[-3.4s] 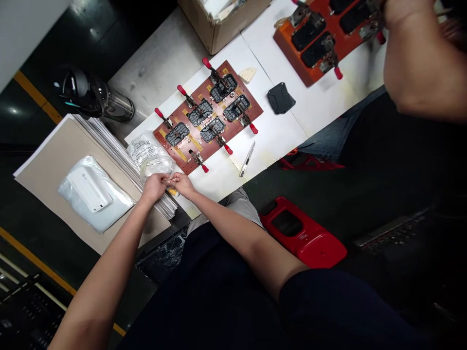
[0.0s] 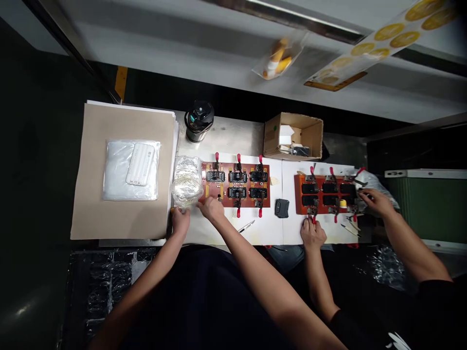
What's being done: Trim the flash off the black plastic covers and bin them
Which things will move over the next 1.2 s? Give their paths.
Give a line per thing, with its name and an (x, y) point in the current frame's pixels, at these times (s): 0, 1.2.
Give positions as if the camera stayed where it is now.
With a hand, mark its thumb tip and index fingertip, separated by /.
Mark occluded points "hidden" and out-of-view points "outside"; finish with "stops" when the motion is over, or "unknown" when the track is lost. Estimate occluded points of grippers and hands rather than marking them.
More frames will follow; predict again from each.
left hand: (188, 206)/(185, 204) (192, 193)/(194, 186)
right hand: (206, 202)/(211, 198) (191, 205)/(193, 208)

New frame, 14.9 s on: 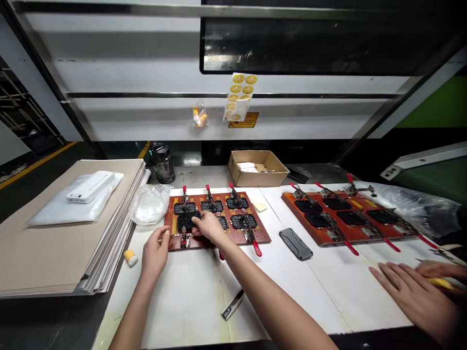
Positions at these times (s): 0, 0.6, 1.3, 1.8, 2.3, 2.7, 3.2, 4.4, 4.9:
left hand: (172, 231)/(173, 226) (176, 230)/(178, 218) (178, 229)/(178, 220) (171, 245)/(168, 235) (165, 244)/(162, 232) (172, 241)/(170, 227) (186, 201)/(182, 194) (178, 203)/(174, 199) (184, 194)/(179, 196)
right hand: (195, 218)/(198, 219) (188, 222)/(197, 223) (190, 227)/(197, 225) unknown

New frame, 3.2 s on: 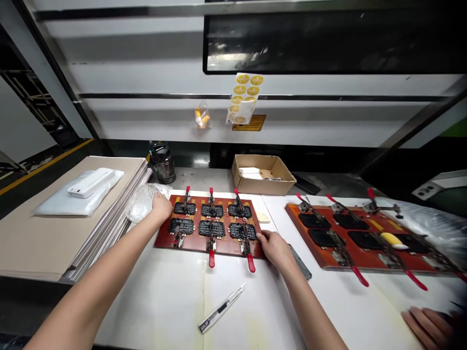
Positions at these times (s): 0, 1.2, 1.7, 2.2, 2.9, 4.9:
red-brown jig board with toggle clamps: (212, 225) (210, 223) (207, 224) (205, 221) (206, 220) (206, 233)
left hand: (180, 201)/(177, 194) (173, 202)/(170, 198) (180, 194)/(175, 196) (150, 205)/(143, 216) (146, 207)/(148, 201) (156, 243)/(153, 235)
right hand: (259, 232)/(258, 235) (255, 239)/(257, 227) (252, 239)/(255, 228) (252, 234)/(254, 222) (253, 234)/(255, 222) (253, 242)/(256, 230)

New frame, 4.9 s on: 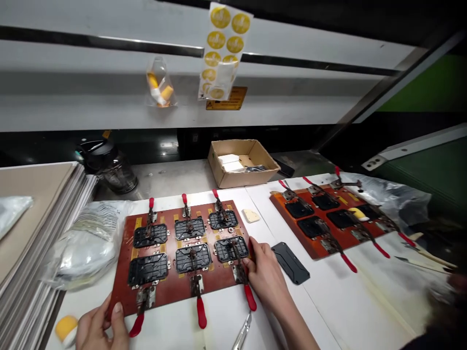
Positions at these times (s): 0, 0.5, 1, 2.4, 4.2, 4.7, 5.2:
red-brown jig board with toggle clamps: (190, 251) (190, 254) (194, 260) stops
black plastic cover: (223, 220) (223, 220) (223, 220) (223, 220) outside outside outside
slim black hand tool: hidden hidden hidden hidden hidden (312, 176) (303, 274)
left hand: (119, 304)/(113, 288) (119, 301)/(117, 275) (132, 291)/(132, 258) (155, 269)/(155, 243) unknown
right hand: (249, 256)/(249, 237) (253, 255)/(251, 239) (127, 333)/outside outside (241, 338)/(231, 340) (332, 170)/(330, 176) (312, 285)/(310, 279)

